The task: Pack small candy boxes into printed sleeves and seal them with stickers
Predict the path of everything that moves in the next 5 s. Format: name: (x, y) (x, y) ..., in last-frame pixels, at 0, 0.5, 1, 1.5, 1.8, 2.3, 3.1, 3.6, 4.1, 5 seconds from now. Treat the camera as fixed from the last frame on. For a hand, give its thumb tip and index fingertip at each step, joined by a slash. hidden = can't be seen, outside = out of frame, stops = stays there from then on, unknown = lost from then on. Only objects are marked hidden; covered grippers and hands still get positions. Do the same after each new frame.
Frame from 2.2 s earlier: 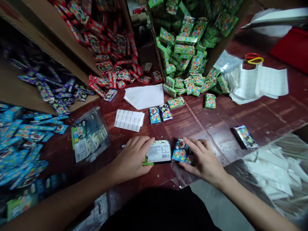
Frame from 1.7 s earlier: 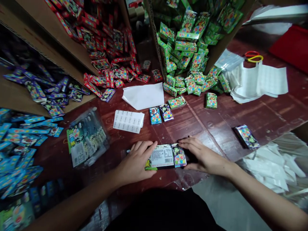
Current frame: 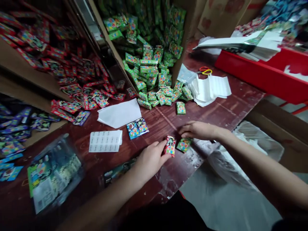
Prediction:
printed green and black candy sleeve: (120, 172) (120, 172) (132, 174) (135, 174) (137, 171) (129, 172) (127, 176) (126, 189) (127, 193) (129, 189)
small red candy box: (170, 146) (171, 148) (166, 151) (155, 166) hidden hidden hidden hidden hidden hidden
small green candy box: (184, 144) (181, 148) (173, 151) (156, 165) (156, 163) (141, 159) hidden hidden hidden hidden
left hand: (170, 155)/(169, 143) (172, 157)/(172, 129) (143, 188)/(141, 157) (147, 185)/(144, 157) (148, 183)/(144, 156) (140, 180)/(133, 154) (121, 168)/(111, 153) (107, 173)/(109, 171) (110, 171)/(113, 171) (94, 139)/(94, 128)
right hand: (184, 136)/(181, 135) (179, 158)/(177, 131) (174, 162)/(168, 138) (163, 180)/(150, 153) (168, 169)/(157, 152) (159, 162)/(144, 147) (135, 156)/(132, 146) (128, 171)/(126, 164) (119, 167)/(124, 165) (124, 117)/(123, 113)

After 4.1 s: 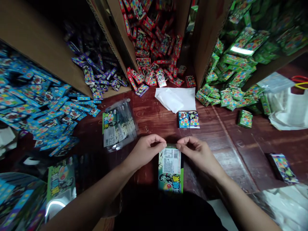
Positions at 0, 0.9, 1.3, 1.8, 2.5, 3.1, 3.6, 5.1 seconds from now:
white sticker sheet: (170, 101) (170, 101) (171, 99) (167, 122) (163, 129) (166, 133) (182, 98) (182, 98)
left hand: (167, 144)/(167, 145) (161, 110)/(163, 100) (166, 102)/(171, 90) (166, 114)/(163, 112) (160, 118)/(158, 119) (165, 124)/(163, 124) (164, 141)/(165, 139) (169, 150)/(170, 149)
right hand: (178, 145)/(178, 145) (183, 101)/(181, 96) (178, 98)/(178, 96) (173, 109)/(172, 103) (163, 113)/(160, 96) (169, 120)/(168, 102) (177, 137)/(174, 120) (175, 150)/(172, 126)

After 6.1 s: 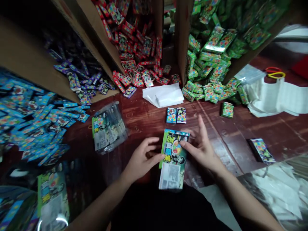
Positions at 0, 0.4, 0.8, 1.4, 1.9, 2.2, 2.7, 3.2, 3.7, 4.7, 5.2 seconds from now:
printed green and black candy sleeve: (173, 159) (168, 167) (168, 168) (169, 171) (170, 174) (170, 175) (104, 175) (79, 210) (102, 192) (105, 178) (39, 211)
stack of filled candy sleeves: (54, 198) (54, 198) (54, 198) (54, 198) (54, 198) (54, 198) (54, 198) (72, 229) (101, 229) (105, 197) outside
left hand: (163, 157)/(161, 145) (162, 154)/(160, 145) (158, 148)/(156, 137) (164, 147)/(164, 147) (165, 153)/(166, 150) (163, 156)/(164, 154) outside outside outside/(95, 214) outside/(57, 219) outside
right hand: (182, 142)/(199, 116) (175, 149)/(187, 126) (174, 152)/(184, 130) (173, 146)/(185, 125) (171, 154)/(170, 151) (169, 154)/(166, 142) (82, 154)/(85, 146) (41, 209)/(35, 196) (117, 230)/outside (112, 199)/(80, 191) outside

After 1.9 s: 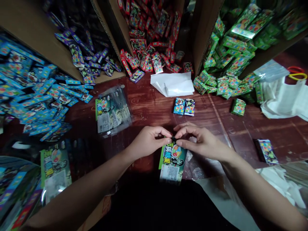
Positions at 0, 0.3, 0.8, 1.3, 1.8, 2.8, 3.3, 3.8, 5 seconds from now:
printed green and black candy sleeve: (172, 162) (169, 164) (93, 163) (50, 203) (77, 192) (84, 174) outside outside outside
stack of filled candy sleeves: (57, 172) (57, 172) (57, 172) (75, 200) (103, 203) (107, 176) (44, 205) outside (2, 229)
printed display box with lid: (18, 189) (18, 189) (18, 189) (18, 189) (18, 189) (18, 189) (18, 189) outside outside
left hand: (172, 141)/(172, 138) (169, 144)/(170, 141) outside (46, 225)/(60, 210) (73, 205)/(97, 190) (99, 208)/(59, 190) outside outside outside
right hand: (180, 141)/(178, 139) (176, 142)/(174, 130) (86, 131)/(89, 124) (43, 180)/(37, 168) (119, 206)/(58, 212) (114, 178)/(83, 168) (45, 214)/outside outside outside

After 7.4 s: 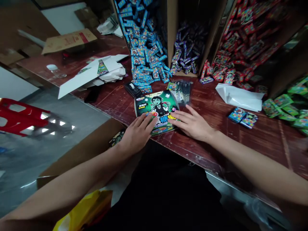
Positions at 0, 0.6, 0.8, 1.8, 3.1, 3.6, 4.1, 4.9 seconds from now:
printed display box with lid: (157, 112) (161, 112) (162, 112) (93, 106) (100, 98) (103, 101) stops
left hand: (151, 133)/(158, 119) (159, 134)/(163, 118) (163, 140)/(163, 120) (88, 122)/(77, 121) (122, 105)/(114, 94) (124, 112)/(116, 99) (117, 104)/(116, 101) (118, 104)/(115, 101)
right hand: (181, 125)/(167, 121) (188, 123)/(173, 121) (186, 126)/(174, 122) (113, 101)/(118, 88) (134, 94)/(137, 97) (126, 106)/(126, 100) (126, 110)/(128, 106) (127, 110)/(128, 106)

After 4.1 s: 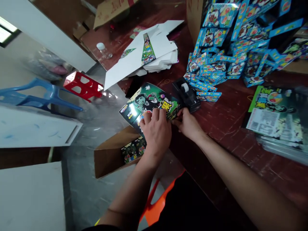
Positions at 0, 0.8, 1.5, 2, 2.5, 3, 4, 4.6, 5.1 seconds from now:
printed display box with lid: (149, 108) (150, 109) (150, 108) (150, 108) (148, 114) (105, 149) (129, 144) (129, 144) hidden
white foldable display box blank: (142, 53) (142, 53) (142, 53) (142, 53) (142, 53) (142, 53) (142, 53) (123, 38) (227, 133)
left hand: (168, 120)/(166, 113) (168, 120)/(165, 112) (166, 128)/(166, 111) (168, 123)/(165, 111) (149, 118)/(133, 106) (92, 152)/(97, 153) (125, 125)/(121, 122) (102, 72)/(99, 46) (210, 168)/(211, 136)
right hand: (173, 122)/(178, 116) (175, 122)/(178, 117) (184, 128)/(185, 122) (173, 125)/(175, 120) (170, 120)/(183, 109) (172, 128)/(171, 122) (161, 131)/(166, 125) (212, 105)/(183, 105) outside/(302, 176)

